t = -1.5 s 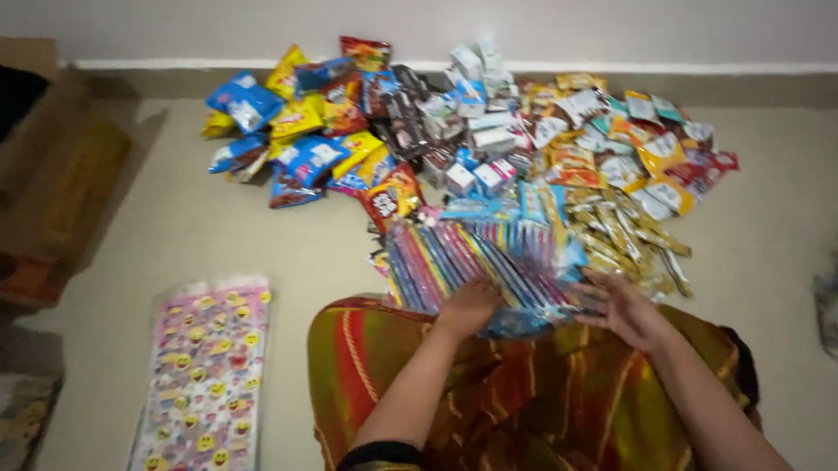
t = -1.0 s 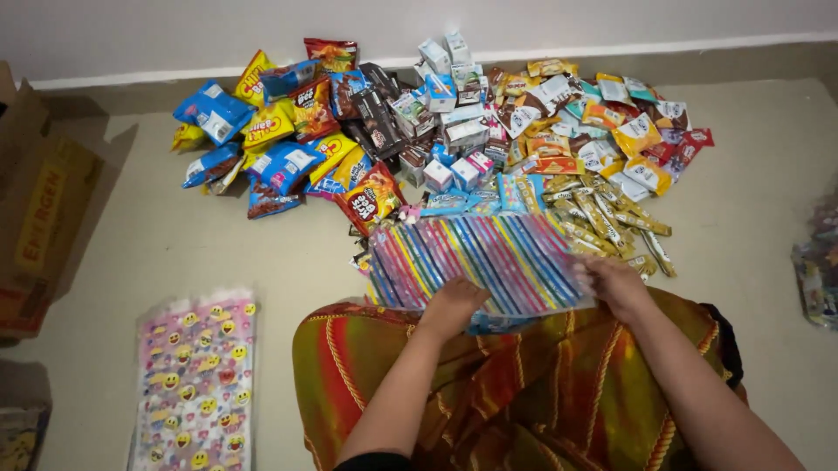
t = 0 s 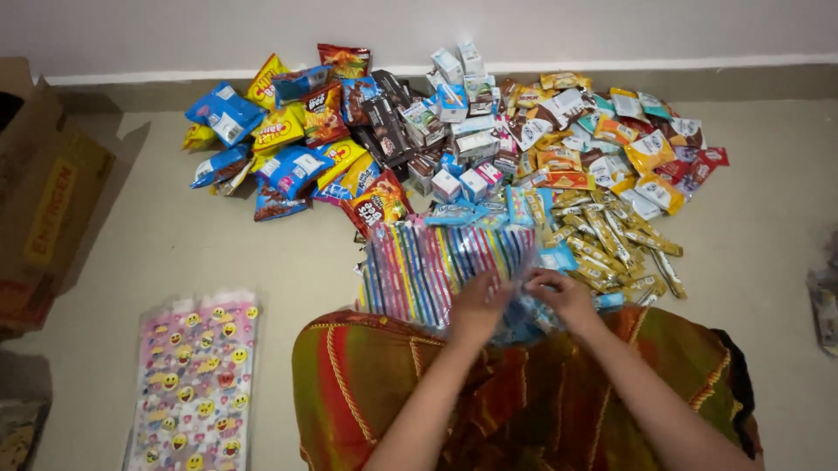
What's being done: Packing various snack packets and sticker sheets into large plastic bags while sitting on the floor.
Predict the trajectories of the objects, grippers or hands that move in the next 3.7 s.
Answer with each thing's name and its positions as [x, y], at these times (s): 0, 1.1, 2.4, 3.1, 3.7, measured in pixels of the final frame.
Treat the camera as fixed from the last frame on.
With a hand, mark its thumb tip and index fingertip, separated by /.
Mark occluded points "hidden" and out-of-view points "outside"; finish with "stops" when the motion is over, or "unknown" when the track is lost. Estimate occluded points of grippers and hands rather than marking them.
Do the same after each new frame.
rainbow-striped plastic bag: [445, 272] [408, 267] [418, 289] [418, 295] [487, 274]
small Indomilk carton: [478, 144] [472, 137] [501, 282] [514, 297] hidden
left hand: [509, 290]/[498, 274] [455, 256]/[452, 253] [497, 299]/[500, 295] [508, 292]/[492, 273] [468, 255]/[454, 215]
right hand: [530, 291]/[530, 285] [499, 146]/[497, 154] [507, 271]/[492, 279] [504, 289]/[513, 297] [516, 247]/[508, 220]

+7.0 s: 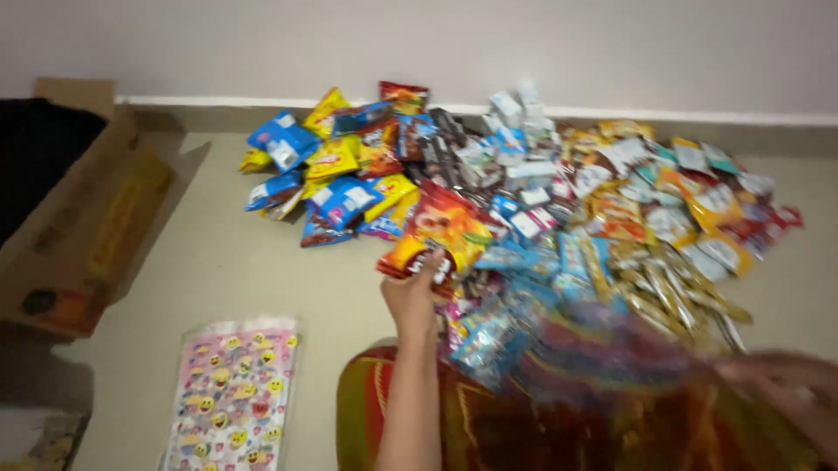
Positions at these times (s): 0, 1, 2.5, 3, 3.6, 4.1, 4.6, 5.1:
rainbow-striped plastic bag: [609, 356] [640, 403] [665, 395] [738, 442] [733, 446] [716, 437] [720, 429] [680, 423]
red and orange snack packet: [437, 239] [679, 352] hidden hidden [666, 431] [653, 433] [644, 434] hidden
light blue candy packet: hidden hidden hidden hidden [653, 333] [697, 307] outside hidden
left hand: [440, 254]/[425, 249] [634, 398]/[610, 331] [613, 397]/[600, 382] [680, 470]/[673, 445] outside/[661, 453] outside/[643, 457] [657, 470]/[630, 465] [656, 468]/[642, 453]
right hand: [739, 381]/[722, 370] [735, 454]/[727, 382] [722, 405]/[723, 349] [648, 369]/[660, 365] [683, 335]/[679, 328] [712, 312]/[698, 304] [828, 388]/outside [717, 456]/[707, 422]

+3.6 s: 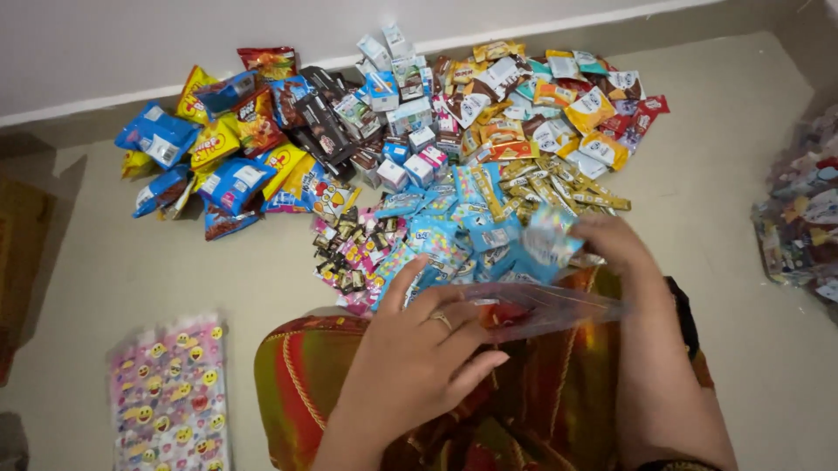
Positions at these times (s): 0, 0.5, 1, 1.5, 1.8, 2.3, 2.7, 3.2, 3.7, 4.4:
rainbow-striped plastic bag: [543, 310] [532, 306] [532, 299] [503, 304] [513, 301] [528, 284] [543, 304] [547, 307] [539, 307] [542, 287]
red and orange snack packet: [500, 314] [491, 320] [482, 324] hidden hidden hidden hidden hidden hidden [476, 301]
light blue candy packet: [551, 238] [580, 205] [670, 211] hidden hidden hidden hidden hidden hidden hidden
gold wafer stick packet: hidden hidden hidden hidden hidden hidden hidden hidden [570, 211] [625, 162]
left hand: [502, 350]/[488, 333] [494, 353]/[476, 341] [486, 349]/[466, 351] [481, 347]/[467, 338] [480, 345]/[463, 340] [489, 343]/[468, 345] [482, 353]/[480, 349] [497, 372]/[480, 359] [493, 374]/[482, 365] [492, 333]/[480, 323]
right hand: [574, 233]/[572, 228] [591, 205]/[583, 201] [643, 242]/[653, 219] [541, 323]/[530, 297] [569, 304]/[555, 272] [597, 284]/[578, 250] [595, 201]/[596, 187] [552, 252]/[548, 237] [591, 208]/[581, 204] [675, 169]/[671, 165]

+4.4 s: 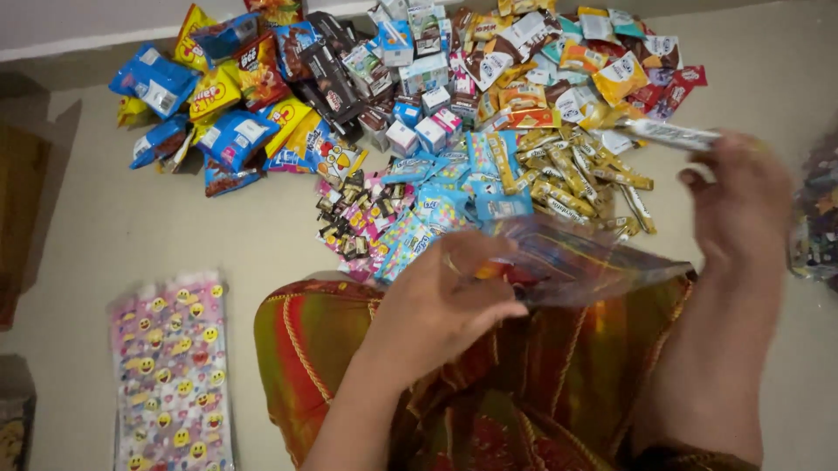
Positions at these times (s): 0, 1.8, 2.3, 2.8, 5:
rainbow-striped plastic bag: [579, 264] hidden hidden [597, 264] hidden
left hand: [518, 309]/[506, 297] [326, 216]/[331, 217] [371, 227]/[358, 216] [345, 205]/[350, 215] [353, 205]/[359, 206]

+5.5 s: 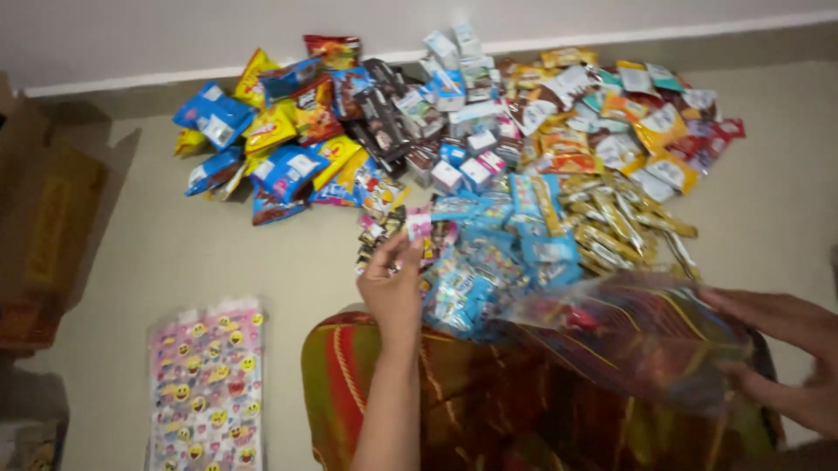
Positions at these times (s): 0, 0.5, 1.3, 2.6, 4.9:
rainbow-striped plastic bag: [628, 340] [687, 356] [664, 340] [671, 331] outside
small pink wrapped candy: [418, 225] [466, 246] [600, 304] hidden hidden
left hand: [416, 247]/[406, 235] [653, 358]/[674, 317] [603, 368]/[595, 362] [590, 359]/[575, 354] unknown
right hand: [733, 380]/[705, 295] [746, 397]/[689, 293] [739, 387]/[684, 300] [824, 303]/[800, 250] outside

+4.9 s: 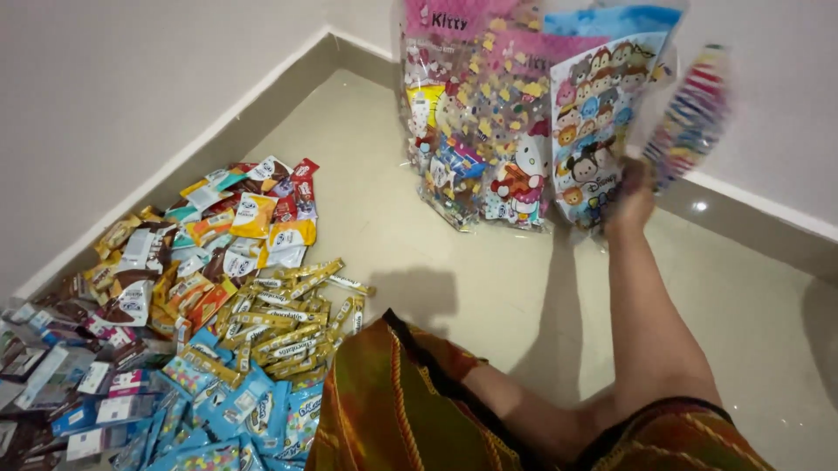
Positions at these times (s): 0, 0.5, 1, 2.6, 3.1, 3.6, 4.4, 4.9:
rainbow-striped plastic bag: [687, 120] [635, 114] hidden hidden hidden hidden hidden hidden
right hand: [631, 171]/[628, 175] [573, 188]/[625, 170] [327, 426]/[316, 395] unknown

